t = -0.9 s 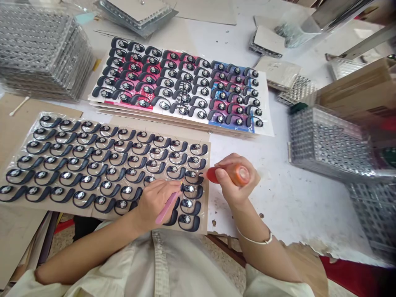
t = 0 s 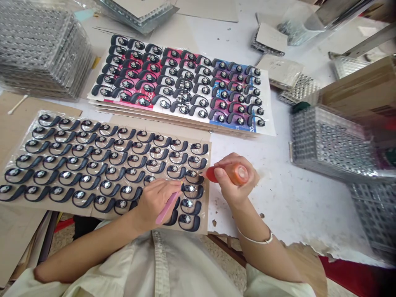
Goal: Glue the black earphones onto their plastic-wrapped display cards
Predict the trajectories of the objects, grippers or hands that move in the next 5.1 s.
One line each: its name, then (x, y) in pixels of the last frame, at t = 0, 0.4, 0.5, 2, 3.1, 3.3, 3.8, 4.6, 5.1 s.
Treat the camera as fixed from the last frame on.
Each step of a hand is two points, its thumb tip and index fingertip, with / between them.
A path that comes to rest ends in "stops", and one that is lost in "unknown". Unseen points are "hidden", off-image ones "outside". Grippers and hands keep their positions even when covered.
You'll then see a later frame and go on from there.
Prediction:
red glue squeeze bottle: (228, 173) (227, 176) (227, 176) (223, 179) (241, 173) (261, 163) (263, 148) (236, 149) (228, 152)
pink pick-up pencil: (168, 206) (167, 206) (167, 206) (167, 205) (166, 195) (150, 180) (173, 175) (186, 184) (191, 196)
left hand: (178, 193)/(183, 190) (178, 193)/(183, 191) (178, 193)/(183, 191) (178, 193)/(182, 190) (176, 186)/(179, 185) (175, 179)/(172, 178) (184, 170)/(186, 169) (188, 172)/(193, 174) (194, 178)/(194, 180)
right hand: (213, 168)/(220, 167) (211, 170)/(218, 170) (211, 171)/(218, 170) (207, 174)/(214, 169) (240, 166)/(233, 166) (279, 152)/(257, 158) (284, 131)/(265, 143) (232, 140)/(229, 144) (215, 145)/(221, 146)

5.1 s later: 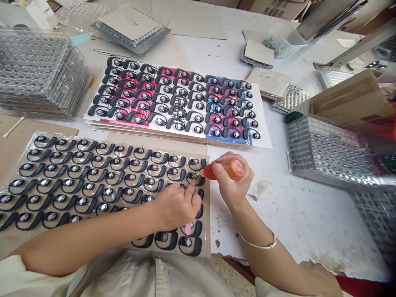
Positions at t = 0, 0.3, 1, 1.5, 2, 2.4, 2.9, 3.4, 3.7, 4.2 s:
red glue squeeze bottle: (225, 170) (221, 169) (221, 169) (223, 168) (223, 170) (222, 171) (222, 173) (228, 174) (236, 176) (230, 178)
right hand: (212, 163)/(218, 163) (207, 163)/(214, 166) (207, 162)/(214, 166) (208, 161)/(215, 166) (207, 162)/(215, 166) (207, 163)/(216, 168) (205, 166)/(215, 169) (213, 165)/(221, 169) (222, 167)/(228, 170) (215, 169)/(223, 170)

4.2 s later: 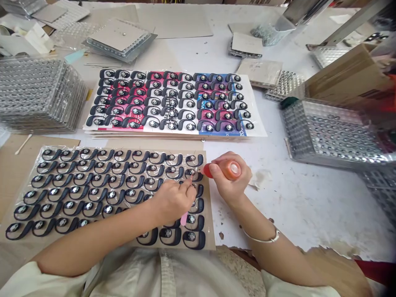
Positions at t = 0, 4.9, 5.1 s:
red glue squeeze bottle: (224, 170) (261, 150) (244, 148)
right hand: (209, 163)/(217, 164) (275, 135)/(254, 143) (248, 137)/(237, 141)

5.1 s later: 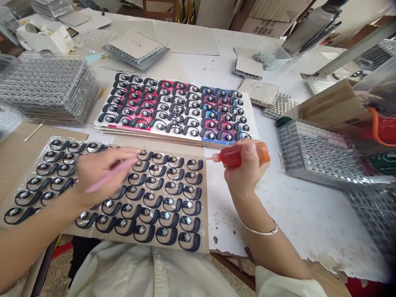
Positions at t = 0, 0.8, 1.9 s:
red glue squeeze bottle: (243, 155) (241, 153) (216, 155)
pink pick-up pencil: hidden (183, 183) (187, 192)
right hand: (247, 145)/(237, 149) (233, 147)/(234, 148) (206, 149)/(211, 150)

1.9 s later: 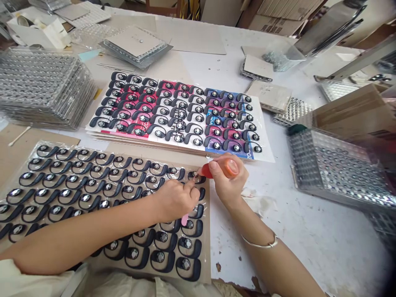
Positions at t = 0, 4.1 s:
left hand: (190, 193)/(190, 194) outside
right hand: (209, 162)/(215, 163) (87, 260)/(125, 196)

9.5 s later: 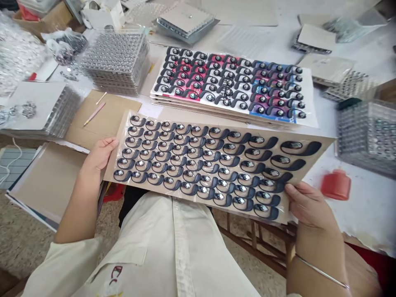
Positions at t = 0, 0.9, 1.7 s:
brown card of black earphones: (202, 165) (192, 160) (194, 164)
left hand: (118, 142)/(118, 141) (115, 146)/(109, 143) (116, 148)/(109, 145)
right hand: (278, 183)/(278, 178) (289, 186)/(282, 178) (291, 186)/(283, 178)

